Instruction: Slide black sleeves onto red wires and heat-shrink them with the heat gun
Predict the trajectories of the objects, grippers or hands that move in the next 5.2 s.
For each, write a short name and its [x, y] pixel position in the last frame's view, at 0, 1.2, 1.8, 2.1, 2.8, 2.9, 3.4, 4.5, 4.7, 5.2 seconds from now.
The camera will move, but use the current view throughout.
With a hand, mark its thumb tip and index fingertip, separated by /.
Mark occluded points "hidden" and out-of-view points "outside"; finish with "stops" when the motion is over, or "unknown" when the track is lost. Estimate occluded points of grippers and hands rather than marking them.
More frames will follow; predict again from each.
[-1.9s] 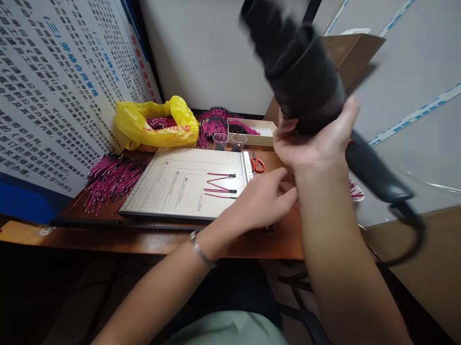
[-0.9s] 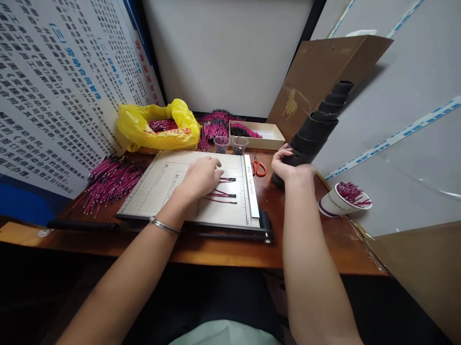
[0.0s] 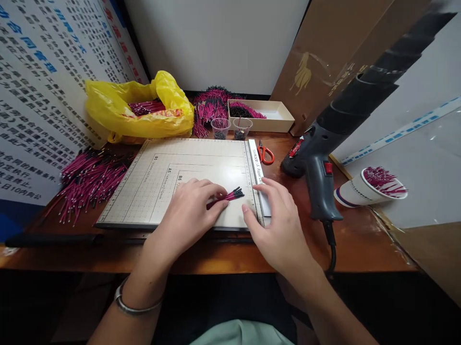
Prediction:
bunch of red wires with black sleeves: [225, 197] [225, 191] [222, 193] [221, 196] [220, 196] [220, 196] [220, 196] [206, 187] [206, 185] [212, 180]
left hand: [225, 200]/[225, 200] [221, 195]/[222, 193] [217, 195]/[218, 186] [212, 192]/[217, 186] [212, 189]/[216, 184] [211, 190]/[216, 184] [209, 189]/[213, 181] [203, 190]/[204, 182] [199, 187]/[201, 187] [188, 180]/[194, 191]
right hand: [247, 205]/[251, 189] [243, 202]/[247, 195] [240, 203]/[250, 191] [239, 204]/[251, 190] [235, 206]/[251, 189] [235, 206]/[252, 188] [239, 203]/[256, 186] stops

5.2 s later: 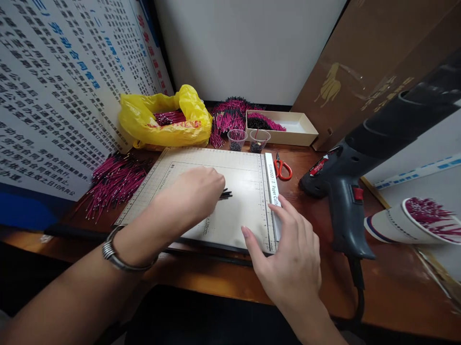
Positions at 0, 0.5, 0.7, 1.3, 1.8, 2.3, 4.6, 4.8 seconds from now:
bunch of red wires with black sleeves: [223, 195] [209, 172] [179, 138] hidden hidden hidden hidden hidden
bunch of red wires with black sleeves: hidden hidden hidden hidden hidden hidden [94, 142] [88, 135]
left hand: [198, 192]/[204, 203] [196, 180]/[196, 183] [171, 143]/[173, 149] [177, 111]/[172, 105] [149, 70]/[138, 84] [147, 172]/[128, 171] [94, 143]/[88, 141] [85, 138]/[73, 133]

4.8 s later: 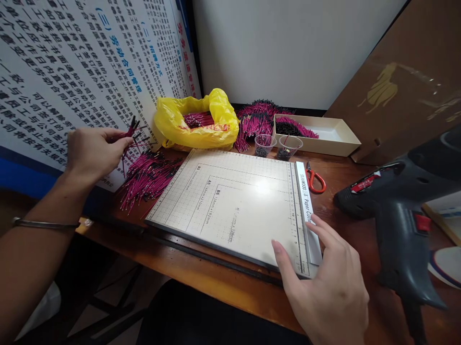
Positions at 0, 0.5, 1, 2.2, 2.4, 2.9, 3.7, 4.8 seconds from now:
bunch of red wires with black sleeves: [130, 135] [140, 119] [267, 144] [259, 167] [263, 166] [264, 199] [265, 197] [272, 205]
left hand: [128, 137]/[118, 133] [142, 120]/[135, 112] [276, 147]/[271, 146] [276, 166]/[264, 168] [266, 171]/[267, 171] [265, 198]/[268, 195] [269, 196]/[268, 197] [276, 213]/[279, 214]
right hand: [278, 239]/[308, 223] [279, 238]/[307, 223] [281, 237]/[305, 224] [275, 196]/[266, 200] [278, 206]/[269, 211] [281, 213]/[272, 213] [285, 206]/[277, 209] [271, 230]/[266, 234]

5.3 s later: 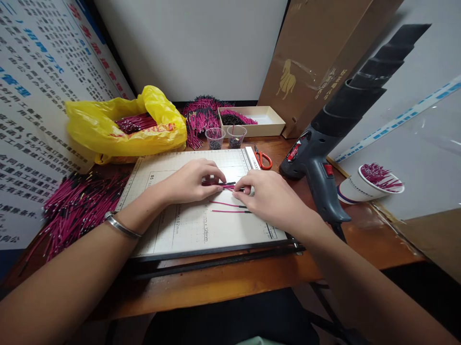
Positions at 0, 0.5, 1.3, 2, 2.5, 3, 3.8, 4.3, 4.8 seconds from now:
bare red wire: hidden hidden hidden [239, 175] [234, 174] [232, 153] [195, 125] hidden hidden
left hand: [223, 187]/[224, 187] [224, 183]/[227, 185] [229, 196]/[235, 187] [232, 178]/[231, 180] [228, 172]/[225, 184] [217, 148]/[228, 168] [222, 165]/[218, 179] [222, 174]/[225, 181] [226, 188]/[232, 191]
right hand: [236, 191]/[233, 195] [250, 194]/[246, 199] [245, 192]/[248, 198] [252, 172]/[252, 179] [244, 174]/[238, 180] [239, 155]/[233, 160] [187, 124]/[189, 118] [217, 126]/[211, 127] [242, 177]/[239, 181]

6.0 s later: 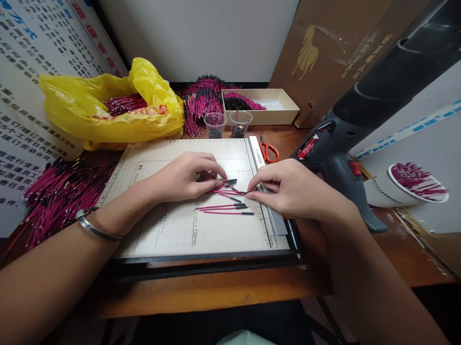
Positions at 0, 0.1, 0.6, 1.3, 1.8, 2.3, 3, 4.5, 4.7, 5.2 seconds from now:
left hand: [223, 182]/[226, 184] [222, 180]/[225, 183] [222, 189]/[227, 184] [220, 188]/[224, 186] [220, 184]/[223, 187] [221, 189]/[219, 190] [221, 189]/[221, 189] [226, 177]/[234, 176] [226, 179]/[235, 173] [226, 178]/[235, 180]
right hand: [246, 194]/[246, 195] [247, 195]/[248, 197] [247, 194]/[247, 196] [248, 187]/[247, 190] [242, 190]/[240, 193] [250, 195]/[248, 200] [247, 190]/[245, 194] [243, 176]/[239, 179] [242, 174]/[240, 177] [243, 177]/[238, 180]

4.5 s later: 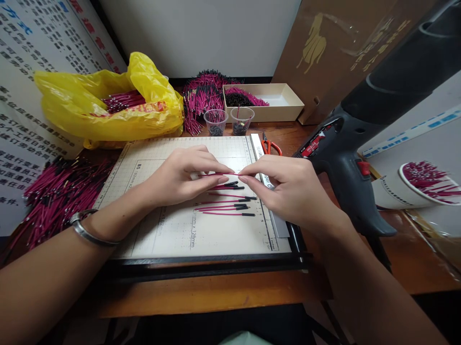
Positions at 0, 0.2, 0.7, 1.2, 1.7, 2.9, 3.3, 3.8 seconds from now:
red wire with black sleeve: [225, 173] [225, 172] [230, 176] [232, 181] [233, 182] [233, 177] stops
left hand: [225, 177]/[234, 176] [226, 179]/[236, 173] [226, 178]/[235, 180] [228, 181]/[230, 186] [229, 180]/[234, 189] [228, 178]/[232, 184] [229, 180]/[230, 189] [230, 178]/[227, 190]
right hand: [243, 175]/[239, 179] [243, 174]/[240, 177] [244, 177]/[238, 181] [240, 181]/[239, 185] [242, 182]/[240, 188] [249, 179]/[249, 188] stops

